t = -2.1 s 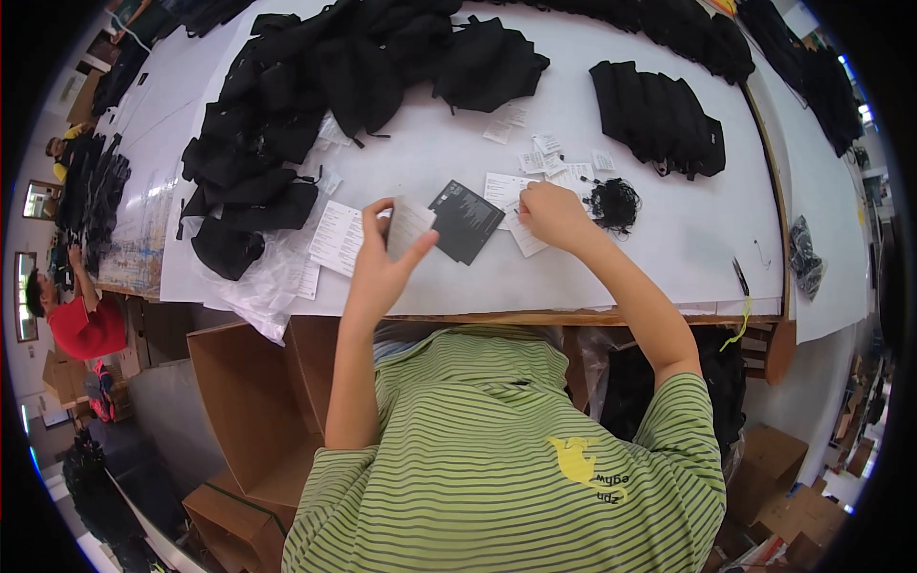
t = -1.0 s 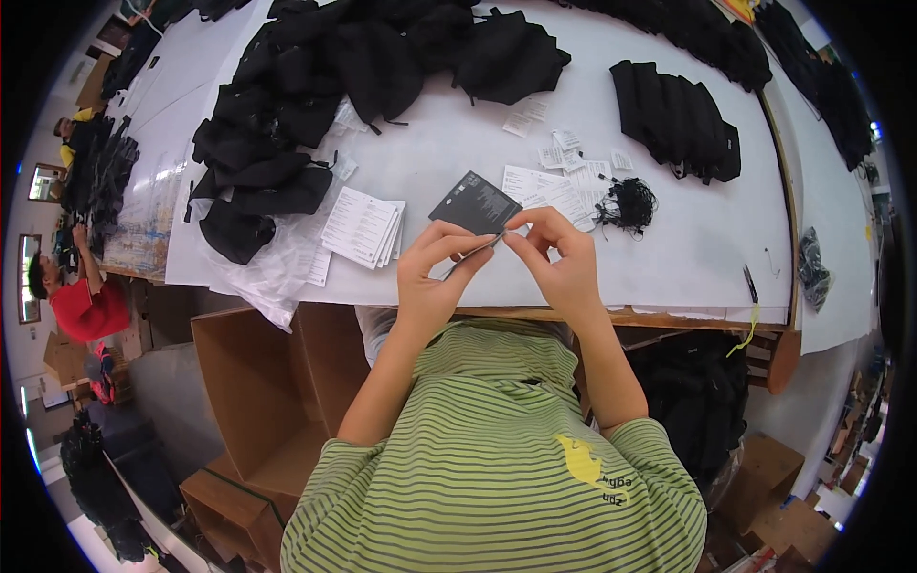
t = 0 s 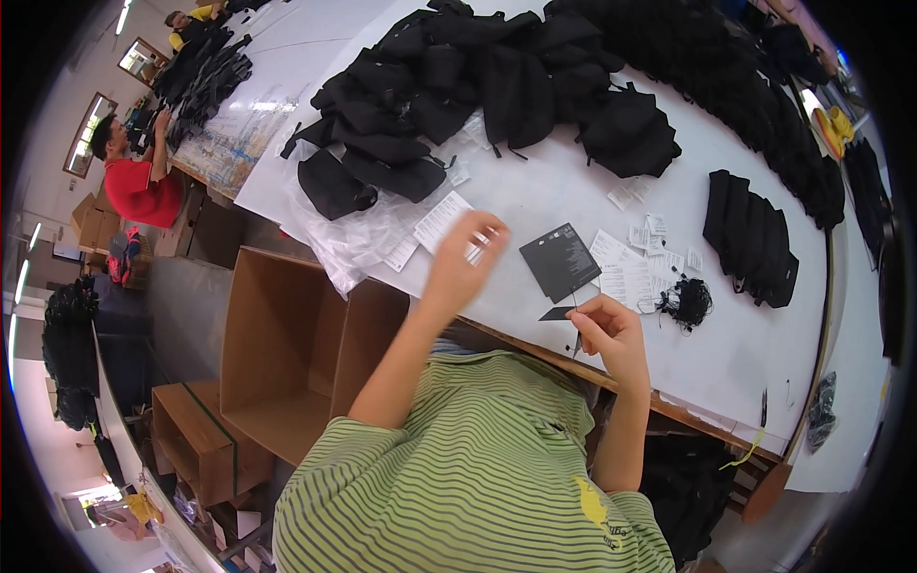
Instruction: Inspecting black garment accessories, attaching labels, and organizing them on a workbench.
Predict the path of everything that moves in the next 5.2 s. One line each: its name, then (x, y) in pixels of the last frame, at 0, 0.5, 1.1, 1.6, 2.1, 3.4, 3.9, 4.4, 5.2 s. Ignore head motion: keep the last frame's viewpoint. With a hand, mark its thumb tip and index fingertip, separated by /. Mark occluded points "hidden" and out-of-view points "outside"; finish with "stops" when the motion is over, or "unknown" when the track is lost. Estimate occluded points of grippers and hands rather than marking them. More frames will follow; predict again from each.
black zippered pouch: (367, 119) (353, 106) (624, 123) (582, 206) (569, 204) (563, 242) (574, 248) (582, 256) (585, 256)
black zippered pouch: (387, 148) (382, 134) (603, 212) (611, 259) (622, 264) stops
black zippered pouch: (403, 176) (403, 176) (583, 267) (631, 309) stops
black and white hang tag: (557, 314) (547, 322) (568, 344) (574, 360) (592, 361) (545, 328) (570, 316) (596, 303) (586, 315)
thin black tag string: (576, 318) (565, 327) (579, 347) (587, 366) (609, 366) (575, 312) (605, 320) (591, 330) (589, 335)
left hand: (505, 237)/(502, 231) (379, 118)/(334, 117) (601, 166)/(602, 134) (561, 233)/(583, 243) (607, 235)/(615, 224) (523, 292)/(524, 288) (588, 333)/(584, 334) (583, 332)/(571, 336) (585, 339)/(576, 342)
right hand: (574, 318)/(574, 319) (566, 328)/(567, 331) (583, 355)/(581, 357) (589, 374)/(587, 377) (607, 370)/(606, 374) (606, 325)/(616, 320) (617, 316)/(618, 314) (597, 328)/(595, 328) (593, 332)/(592, 333)

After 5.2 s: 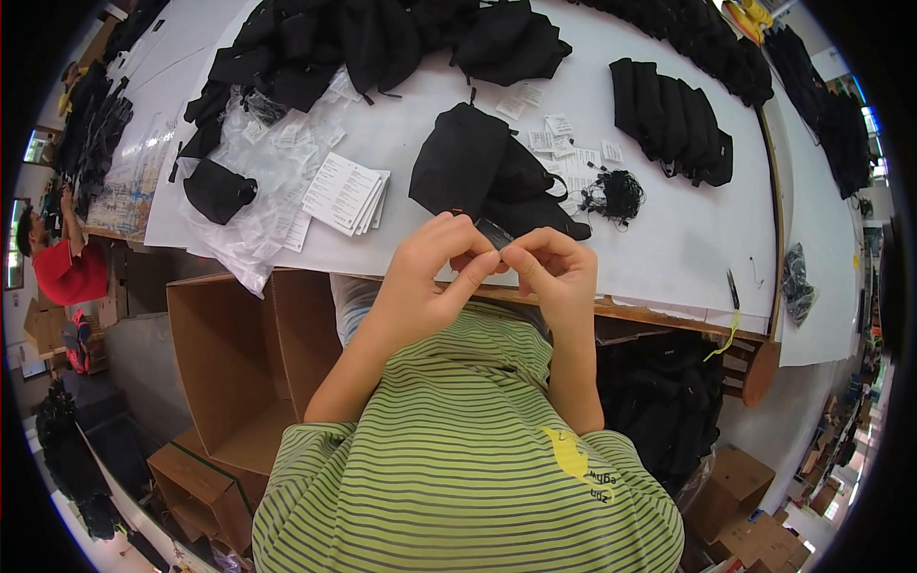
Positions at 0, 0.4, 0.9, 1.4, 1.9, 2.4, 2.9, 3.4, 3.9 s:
black zippered pouch: (454, 165) (459, 163) (461, 158) (466, 181) (500, 198) (514, 259) (518, 254) (518, 252) (515, 246)
black and white hang tag: (493, 233) (505, 282) (514, 270) (524, 259) (529, 287) stops
thin black tag string: (500, 255) (506, 261) (514, 251) (536, 265) hidden hidden hidden hidden hidden
left hand: (494, 260)/(486, 266) (501, 264)/(483, 246) (505, 244)/(499, 234) (464, 171)/(501, 176) (478, 214)/(498, 200) (485, 254)/(509, 236) (485, 277)/(491, 264) (486, 255)/(499, 243) (483, 249)/(490, 239)
right hand: (505, 250)/(505, 251) (507, 255)/(511, 260) (522, 241)/(524, 257) (541, 261)/(544, 271) (586, 222)/(597, 193) (539, 258)/(533, 243) (544, 250)/(536, 236) (544, 246)/(537, 226) (541, 238)/(533, 220)

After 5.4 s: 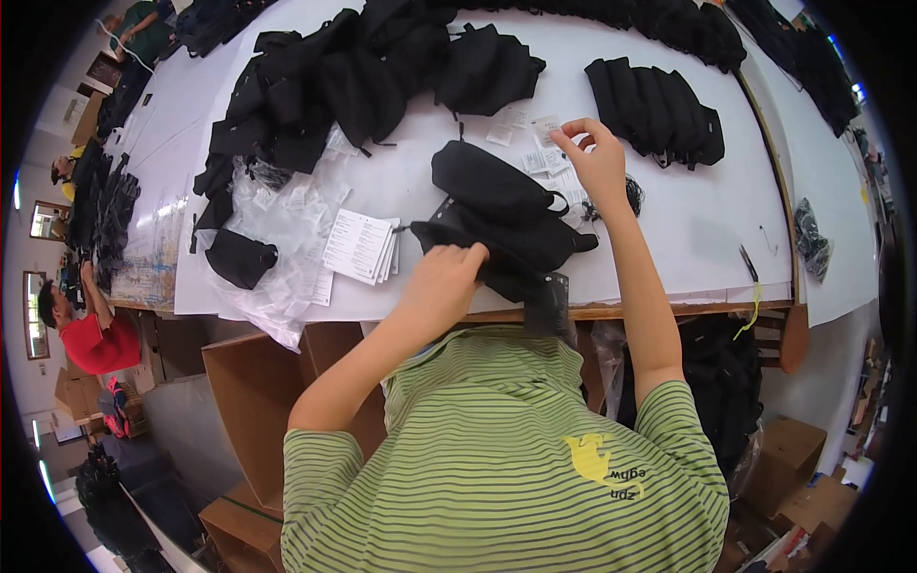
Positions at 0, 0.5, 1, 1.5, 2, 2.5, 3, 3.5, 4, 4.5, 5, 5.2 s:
black zippered pouch: (494, 265) (496, 269) (487, 269) (489, 266) (492, 270) (490, 271) (497, 263) (492, 278) (499, 280) (506, 281) (452, 243) (433, 262)
black and white hang tag: (546, 308) (546, 308) (546, 308) (588, 327) (665, 229) (646, 181) (628, 166) hidden hidden hidden hidden hidden
small white sachet: (546, 132) (530, 174) (510, 222) (489, 274) (489, 274) (489, 274) hidden hidden hidden hidden hidden hidden
left hand: (475, 285)/(483, 268) (475, 277)/(478, 255) (451, 288)/(466, 266) (458, 279)/(466, 264) (469, 299)/(467, 283) (468, 299)/(479, 285) (477, 295)/(474, 276) (498, 298)/(486, 270) (494, 298)/(498, 284) (498, 286)/(498, 270) (427, 255)/(409, 220) (428, 256)/(432, 241)
right hand: (554, 140)/(564, 139) (538, 304)/(547, 252) (565, 338)/(546, 306) (588, 343)/(582, 295) (665, 243)/(649, 242) (635, 186)/(623, 186) (615, 170)/(605, 175) (517, 288)/(526, 280) (531, 301)/(529, 287) (537, 285)/(536, 273) (514, 284)/(515, 283) (488, 311)/(489, 303)

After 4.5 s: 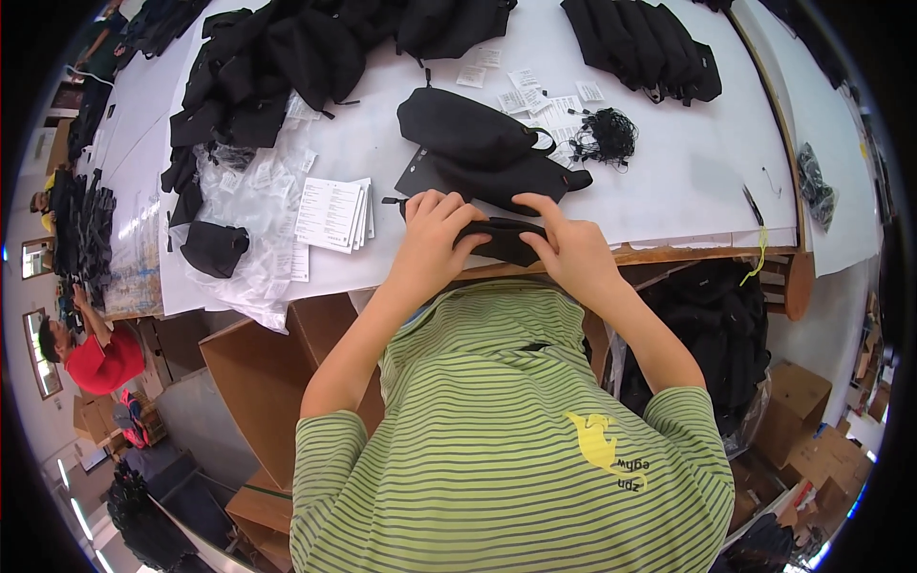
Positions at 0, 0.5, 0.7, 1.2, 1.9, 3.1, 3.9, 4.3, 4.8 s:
black zippered pouch: (490, 233) (423, 199) (404, 222) (451, 250) (405, 241) (410, 260) (377, 242) (355, 237) (328, 244)
left hand: (482, 239)/(480, 222) (397, 216)/(378, 180) (398, 217)/(403, 199) (446, 229)/(450, 220) (397, 212)/(412, 202) (410, 221)/(417, 199) (356, 202)/(379, 208) (321, 214)/(344, 207) (292, 232)/(310, 211)
right hand: (525, 235)/(522, 222) (498, 237)/(499, 235) (471, 269)/(472, 259) (484, 177)/(494, 172) (434, 279)/(448, 268) (429, 263)/(445, 252) (417, 317)/(436, 305) (447, 289)/(466, 263) (441, 341)/(451, 330)

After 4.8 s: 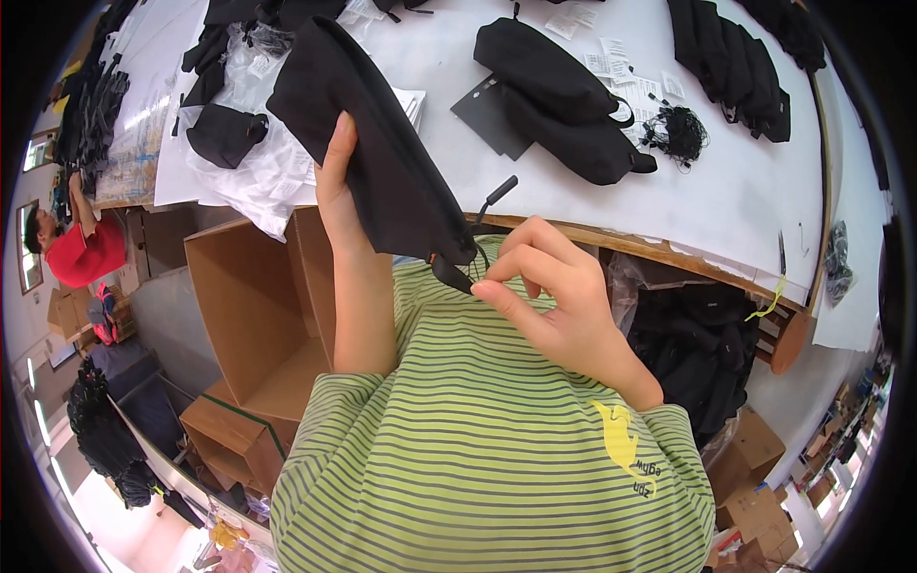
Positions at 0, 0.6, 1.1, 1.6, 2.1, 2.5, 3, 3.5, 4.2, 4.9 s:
black zippered pouch: (375, 143) (509, 133) (554, 153) (830, 116) (789, 109) stops
black and white hang tag: hidden hidden hidden (384, 108) (384, 108) (384, 108) (376, 109) (353, 85) (433, 130) (568, 193)
thin black tag string: hidden hidden hidden hidden hidden hidden (643, 123) (680, 110) (668, 182) (574, 193)
left hand: (333, 120)/(362, 102) (450, 138)/(481, 115) (482, 136)/(469, 122) (418, 129)/(424, 128) (418, 110)/(405, 92) (391, 131)/(358, 101) (393, 132)/(358, 97) (358, 107)/(320, 84) (426, 144)/(410, 124) (546, 201)/(555, 176)
right hand: (482, 288)/(498, 278) (544, 196)/(580, 140) (611, 189)/(619, 165) (816, 145)/(803, 143) (793, 118)/(800, 130) (642, 102)/(645, 98) (637, 133)/(643, 130) (699, 117)/(698, 115) (664, 187)/(673, 180) (579, 202)/(589, 203)

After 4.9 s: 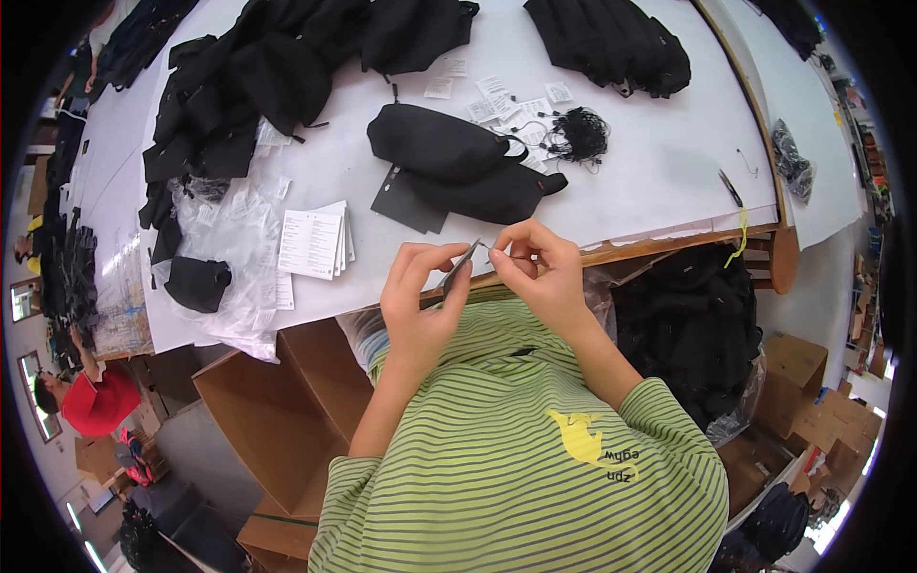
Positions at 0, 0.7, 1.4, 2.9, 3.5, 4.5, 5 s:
black zippered pouch: (436, 142) (436, 142) (436, 142) (391, 196) (376, 199) (382, 201) (384, 201)
black and white hang tag: (458, 268) (466, 273) (503, 296) hidden (423, 285) hidden hidden
thin black tag string: (487, 249) (485, 253) (513, 262) (458, 233) (453, 245) stops
left hand: (465, 267)/(461, 245) (468, 276)/(467, 255) (501, 266)/(502, 261) (447, 247)/(434, 238) (405, 246)/(404, 244) (450, 260)/(448, 256) (452, 263)/(450, 258)
right hand: (494, 256)/(504, 252) (490, 258)/(495, 249) (516, 268)/(518, 254) (467, 241)/(473, 237) (487, 228)/(488, 215) (465, 245)/(469, 243) (465, 248)/(467, 243)

